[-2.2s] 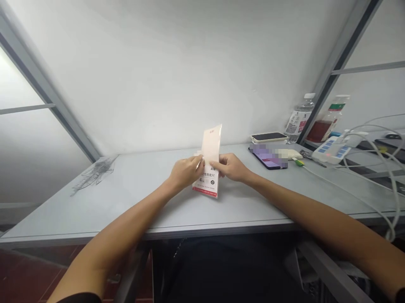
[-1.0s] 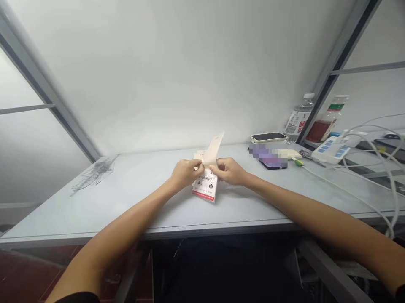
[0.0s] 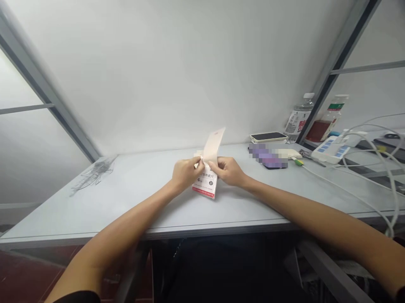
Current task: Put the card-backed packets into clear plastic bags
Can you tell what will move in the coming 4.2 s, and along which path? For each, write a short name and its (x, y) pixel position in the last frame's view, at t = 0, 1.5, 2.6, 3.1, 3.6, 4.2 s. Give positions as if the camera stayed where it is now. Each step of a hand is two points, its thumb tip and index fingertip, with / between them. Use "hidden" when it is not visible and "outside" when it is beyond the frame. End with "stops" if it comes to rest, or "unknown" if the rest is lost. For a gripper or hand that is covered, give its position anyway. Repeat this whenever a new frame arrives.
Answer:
beige card packet with red and white label: (209, 164) (215, 159) (215, 158) (217, 158) stops
clear plastic bag: (209, 163) (217, 158) (216, 156) stops
left hand: (200, 162)/(200, 167) (202, 162)/(203, 165) (209, 161)/(205, 151) (198, 149)/(199, 153) (196, 147)/(197, 154) (194, 145)/(197, 146)
right hand: (208, 165)/(214, 172) (209, 167)/(202, 168) (210, 164)/(204, 162) (212, 161)/(209, 161) (214, 159)/(213, 160) (215, 159)/(213, 161)

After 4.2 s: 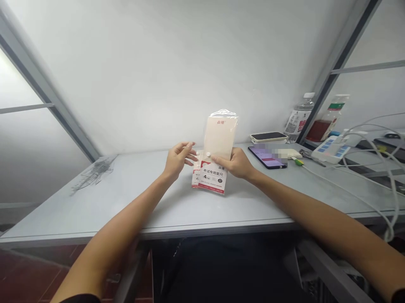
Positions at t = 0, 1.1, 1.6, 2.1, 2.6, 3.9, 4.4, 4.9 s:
beige card packet with red and white label: (216, 156) (211, 158) (210, 158) (196, 151) (168, 169) (158, 167) stops
beige card packet with red and white label: (197, 173) (197, 173) (197, 173) (197, 173) (197, 173) (210, 155) (206, 160) (202, 161)
clear plastic bag: (216, 153) (213, 156) (212, 155) (220, 152) (236, 164) hidden hidden hidden
clear plastic bag: (197, 173) (197, 173) (197, 173) (197, 173) (197, 173) (210, 154) (206, 160) (202, 160)
left hand: (192, 145)/(195, 146) (196, 155)/(193, 139) (202, 156)/(203, 164) (186, 144)/(186, 154) (165, 167)/(159, 167) (202, 160)/(204, 163) (198, 164)/(198, 170) (196, 164)/(192, 174)
right hand: (213, 159)/(211, 160) (210, 161)/(204, 159) (211, 158)/(207, 152) (220, 144)/(222, 152) (239, 159)/(245, 158) (212, 163)/(211, 166) (210, 169)/(209, 174) (206, 170)/(208, 177)

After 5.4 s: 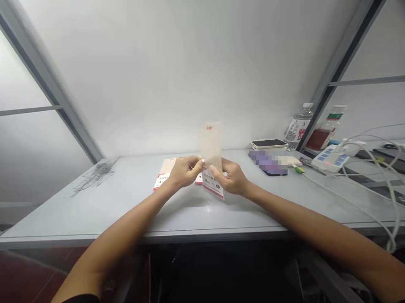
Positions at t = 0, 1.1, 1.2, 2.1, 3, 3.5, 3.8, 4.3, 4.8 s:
beige card packet with red and white label: (213, 162) (213, 164) (214, 164) (217, 168) (218, 160) (220, 163) (218, 163) (215, 165) (185, 156)
clear plastic bag: (213, 160) (213, 162) (214, 162) (218, 167) (216, 158) (220, 161) (218, 161) (215, 162) (230, 154)
left hand: (202, 164)/(202, 170) (203, 162)/(198, 172) (202, 162)/(200, 171) (206, 167)/(203, 172) (195, 153)/(194, 163) (206, 165)/(205, 153) (203, 162)/(204, 163) (206, 161)/(205, 167) (179, 148)/(175, 154)
right hand: (213, 170)/(216, 178) (213, 169)/(212, 177) (214, 169)/(211, 176) (210, 171)/(209, 178) (216, 160)/(213, 160) (217, 159)/(215, 155) (215, 162)/(214, 158) (215, 159)/(211, 159) (229, 151)/(231, 157)

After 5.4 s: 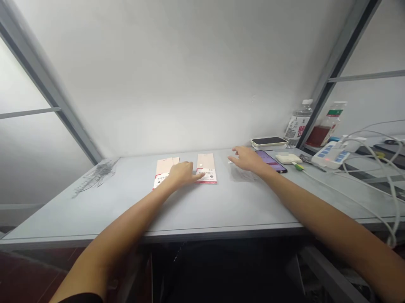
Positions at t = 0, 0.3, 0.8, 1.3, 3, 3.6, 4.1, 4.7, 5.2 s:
beige card packet with red and white label: (206, 168) (206, 170) (212, 145) (214, 153) (206, 157) (203, 161) (213, 148) (212, 153) (184, 154)
clear plastic bag: (206, 167) (206, 169) (212, 144) (214, 152) (206, 157) (203, 161) (211, 145) (212, 151) (228, 149)
left hand: (201, 174)/(191, 173) (193, 177)/(192, 181) (195, 154)/(194, 159) (206, 159)/(203, 156) (203, 162)/(204, 170) (197, 167)/(200, 172) (196, 154)/(195, 162) (200, 155)/(201, 161) (177, 150)/(174, 156)
right hand: (230, 158)/(233, 153) (209, 173)/(213, 179) (217, 151)/(218, 161) (218, 162)/(212, 159) (213, 166)/(202, 163) (210, 172)/(203, 173) (216, 153)/(213, 150) (221, 148)/(216, 157) (234, 143)/(229, 150)

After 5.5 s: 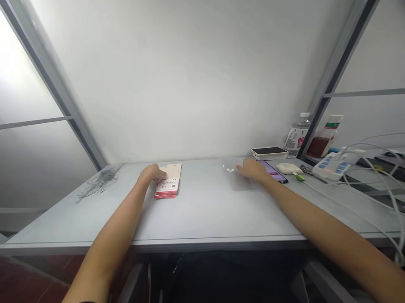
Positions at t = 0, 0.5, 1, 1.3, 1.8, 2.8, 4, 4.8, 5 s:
beige card packet with red and white label: (170, 179) (169, 179) (173, 177) (183, 163) (196, 175) (199, 174) (200, 168) (202, 169) (205, 169)
clear plastic bag: (239, 174) (239, 174) (239, 175) (229, 167) (222, 161) (222, 164) (217, 173) (212, 174) (212, 173)
left hand: (165, 176)/(160, 174) (172, 172)/(161, 175) (176, 173)/(168, 172) (184, 159)/(184, 157) (195, 167)/(196, 165) (200, 167)/(198, 168) (196, 162)/(194, 163) (196, 161)/(199, 163) (196, 161)/(199, 172)
right hand: (238, 166)/(243, 168) (233, 167)/(240, 169) (231, 169)/(242, 169) (226, 160)/(234, 165) (219, 164)/(226, 168) (221, 166)/(212, 163) (211, 174)/(205, 180) (207, 176)/(205, 188) (211, 172)/(211, 183)

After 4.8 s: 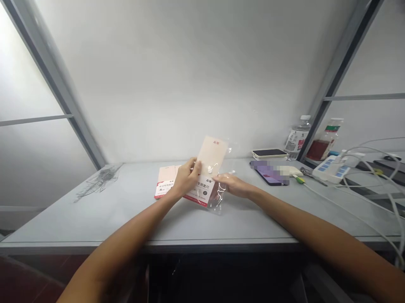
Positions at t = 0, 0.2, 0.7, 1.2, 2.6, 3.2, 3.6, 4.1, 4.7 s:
clear plastic bag: (216, 175) (217, 174) (214, 166) (214, 166) (210, 169) stops
left hand: (201, 162)/(203, 164) (201, 162)/(203, 173) (206, 168)/(200, 172) (208, 171)/(201, 178) (204, 167)/(200, 180) (204, 169)/(202, 181) (204, 172)/(203, 181) stops
right hand: (212, 177)/(209, 189) (215, 173)/(216, 184) (218, 168)/(214, 174) (217, 172)/(213, 175) (215, 179)/(210, 181) (215, 179)/(210, 181) (215, 180)/(210, 182) stops

